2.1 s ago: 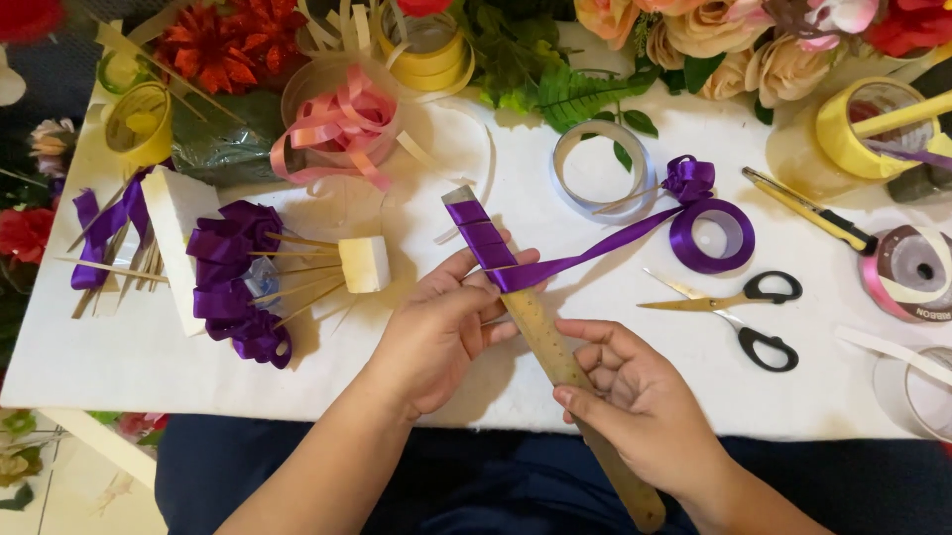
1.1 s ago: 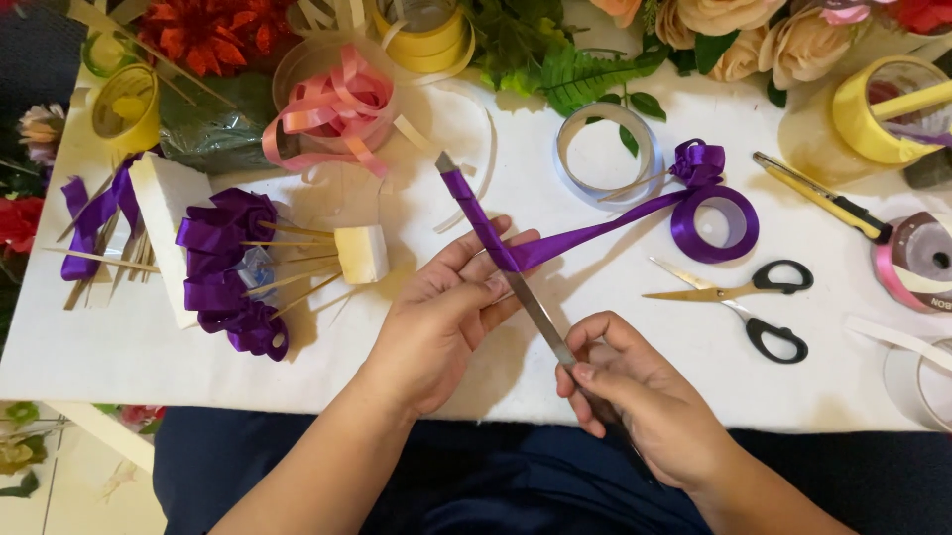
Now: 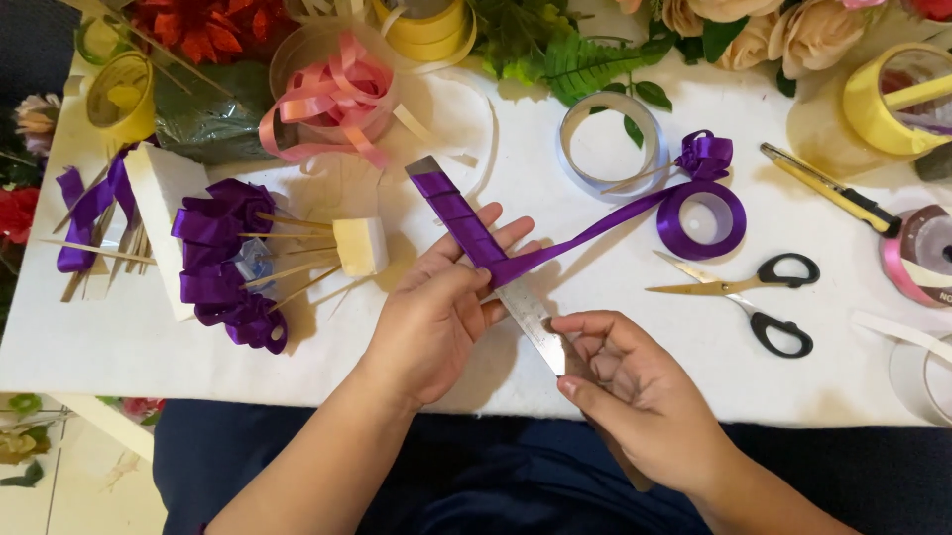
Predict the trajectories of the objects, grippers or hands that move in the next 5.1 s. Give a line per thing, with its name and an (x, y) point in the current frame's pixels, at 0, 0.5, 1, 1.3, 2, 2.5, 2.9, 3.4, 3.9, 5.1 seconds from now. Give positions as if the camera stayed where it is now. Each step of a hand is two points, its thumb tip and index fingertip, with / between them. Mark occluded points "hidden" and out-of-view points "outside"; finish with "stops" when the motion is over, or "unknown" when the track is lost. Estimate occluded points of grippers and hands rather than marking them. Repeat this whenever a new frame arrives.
metal ruler: (527, 318) (523, 309) (530, 312) (531, 311) (548, 300) (532, 307) (542, 304) (530, 305) (528, 302) (528, 287)
purple satin ribbon roll: (702, 220) (702, 220) (702, 220) (702, 220) (702, 220) (694, 220) (693, 218) (679, 213) (678, 213) (667, 213)
left hand: (483, 272)/(497, 210) (489, 268)/(498, 203) (490, 260)/(496, 199) (491, 260)/(494, 198) (490, 274)/(503, 211) (498, 266)/(508, 216) (503, 280)/(513, 228) (497, 265)/(505, 217) (497, 276)/(505, 213) (511, 268)/(517, 230)
right hand: (563, 384)/(553, 329) (561, 393)/(573, 313) (579, 431)/(569, 348) (591, 379)/(575, 352) (596, 367)/(587, 339) (566, 397)/(568, 332) (577, 381)/(575, 343) (580, 401)/(566, 320) (577, 404)/(567, 344) (579, 386)/(584, 314)

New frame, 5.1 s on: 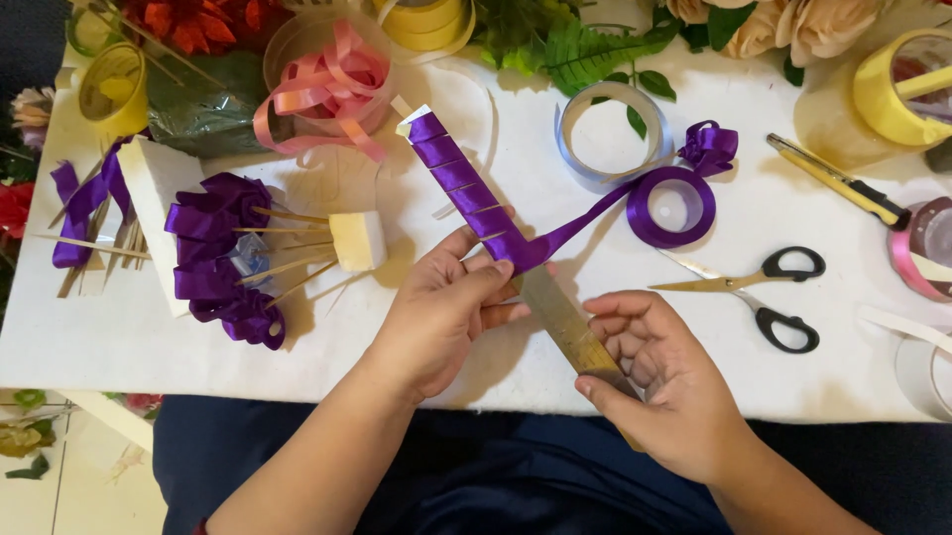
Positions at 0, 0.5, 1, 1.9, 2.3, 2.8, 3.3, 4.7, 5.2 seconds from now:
metal ruler: (528, 282) (542, 298) (542, 298) (550, 289) (554, 287) (542, 278) (546, 270) (537, 277) (525, 270)
left hand: (511, 263)/(517, 224) (530, 282)/(545, 238) (517, 263)/(542, 235) (533, 286)/(541, 243) (536, 286)/(542, 243) (519, 268)/(524, 244) (518, 276)/(540, 239) (524, 271)/(528, 257) (523, 268)/(525, 255)
right hand: (580, 383)/(586, 310) (589, 399)/(561, 284) (590, 399)/(559, 291) (591, 396)/(571, 282) (592, 396)/(572, 281) (589, 372)/(553, 308) (580, 368)/(580, 284) (578, 386)/(563, 261) (581, 361)/(579, 346)

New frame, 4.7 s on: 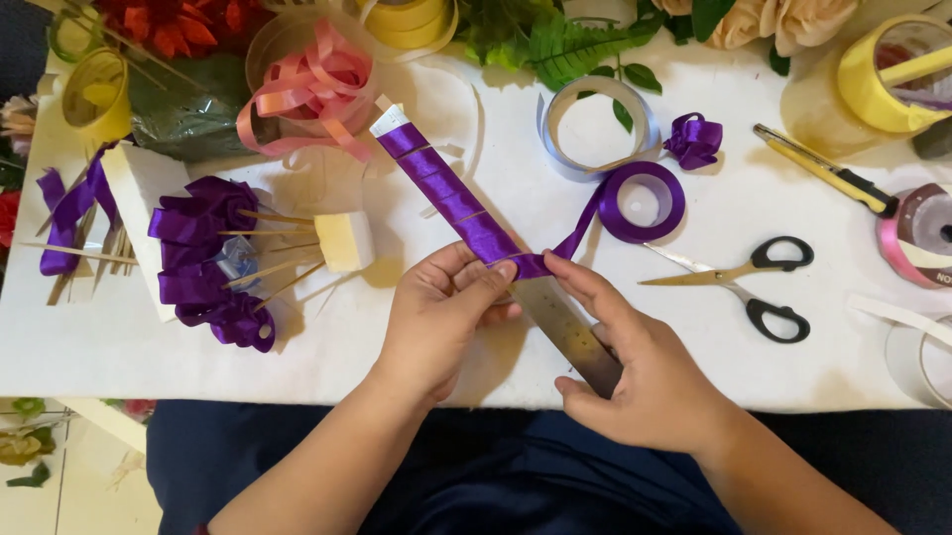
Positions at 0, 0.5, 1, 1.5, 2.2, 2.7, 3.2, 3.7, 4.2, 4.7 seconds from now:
metal ruler: (524, 275) (512, 268) (509, 264) (509, 258) (493, 249) (527, 277) (532, 282) (530, 273) (500, 254) (501, 251)
purple satin ribbon roll: (641, 202) (637, 203) (637, 203) (635, 205) (669, 163) (666, 169) stops
left hand: (511, 269)/(515, 254) (510, 266)/(511, 253) (495, 259)/(504, 226) (487, 254)/(486, 236) (481, 253)/(479, 236) (521, 288)/(527, 257) (530, 288)/(535, 257) (519, 278)/(519, 260) (489, 254)/(487, 232) (487, 251)/(483, 241)
right hand: (566, 382)/(549, 258) (569, 357)/(568, 343) (571, 360)/(560, 328) (555, 361)/(567, 299) (596, 257)/(611, 199) (566, 275)/(562, 273) (568, 281)/(575, 280) (589, 271)/(600, 233) (562, 338)/(540, 298) (570, 333)/(544, 286)

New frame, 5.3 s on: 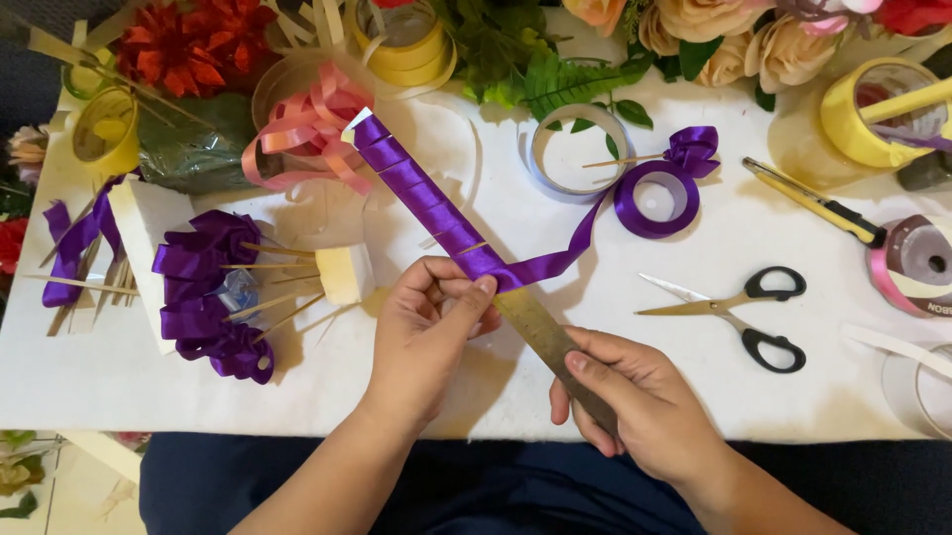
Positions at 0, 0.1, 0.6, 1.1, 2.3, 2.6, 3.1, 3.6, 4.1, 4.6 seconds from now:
metal ruler: (492, 278) (492, 277) (491, 274) (505, 270) (501, 283) (502, 284) (507, 280) (506, 285) stops
left hand: (486, 283)/(467, 284) (486, 284)/(467, 284) (485, 284)/(471, 263) (486, 288)/(486, 270) (494, 296)/(503, 255) (502, 293)/(501, 253) (512, 306)/(513, 262) (504, 297)/(508, 274) (508, 307)/(508, 271) (504, 305)/(506, 273)
right hand: (573, 355)/(528, 334) (575, 353)/(531, 332) (579, 360)/(548, 315) (562, 360)/(565, 300) (560, 364)/(554, 320) (560, 365)/(560, 301) (558, 376)/(551, 298) (563, 384)/(555, 303) (570, 397)/(566, 301) (572, 399)/(563, 301)

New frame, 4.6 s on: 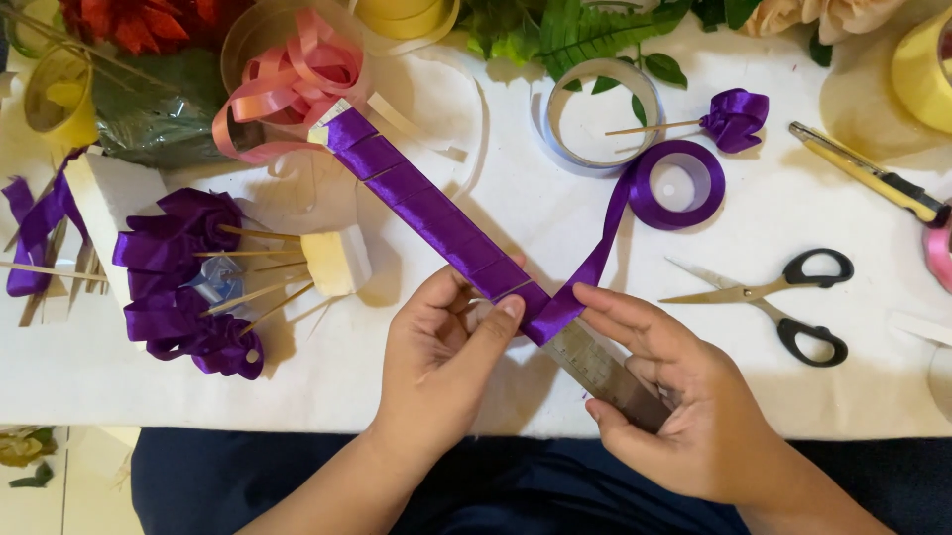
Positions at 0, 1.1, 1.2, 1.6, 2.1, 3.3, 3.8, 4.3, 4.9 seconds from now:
metal ruler: (516, 287) (521, 285) (521, 283) (523, 279) (498, 264) (516, 274) stops
black-handled scissors: (768, 297) (768, 297) (768, 297) (768, 297) (768, 297) (641, 422) (612, 395) stops
left hand: (515, 303)/(518, 265) (534, 311)/(515, 266) (530, 309)/(513, 263) (524, 307)/(517, 268) (505, 288)/(498, 274) (513, 284)/(504, 274) (517, 291)/(514, 271) stops
right hand: (590, 404)/(582, 296) (588, 391)/(579, 295) (588, 390)/(580, 295) (591, 387)/(582, 291) (794, 360)/(811, 274) (624, 467)/(685, 506) (613, 447)/(664, 482) (612, 445)/(667, 474) (615, 439)/(668, 467)

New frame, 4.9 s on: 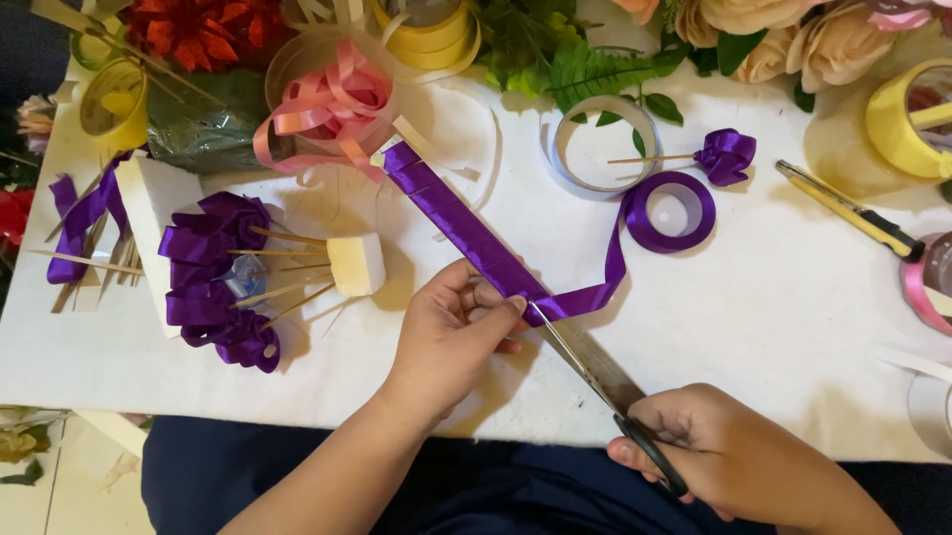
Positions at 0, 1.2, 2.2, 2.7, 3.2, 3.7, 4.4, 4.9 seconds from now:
metal ruler: (522, 288) (522, 287) (522, 293) (552, 330) (544, 318) (502, 280) (482, 283) (493, 289)
black-handled scissors: (604, 397) (609, 398) (733, 335) (736, 325) (723, 326) (738, 326) (565, 429) (565, 410)
left hand: (521, 299)/(518, 283) (520, 299)/(515, 285) (517, 298)/(512, 286) (553, 340)/(553, 317) (546, 330)/(540, 313) (510, 299)/(503, 289) (482, 297)/(477, 279) (497, 304)/(489, 292)
right hand: (607, 445)/(657, 473) (611, 440)/(659, 472) (741, 378)/(827, 387) (582, 356)/(572, 308) (722, 364)/(741, 329) (769, 367)/(792, 345) (592, 490)/(596, 529) (599, 478)/(594, 515)

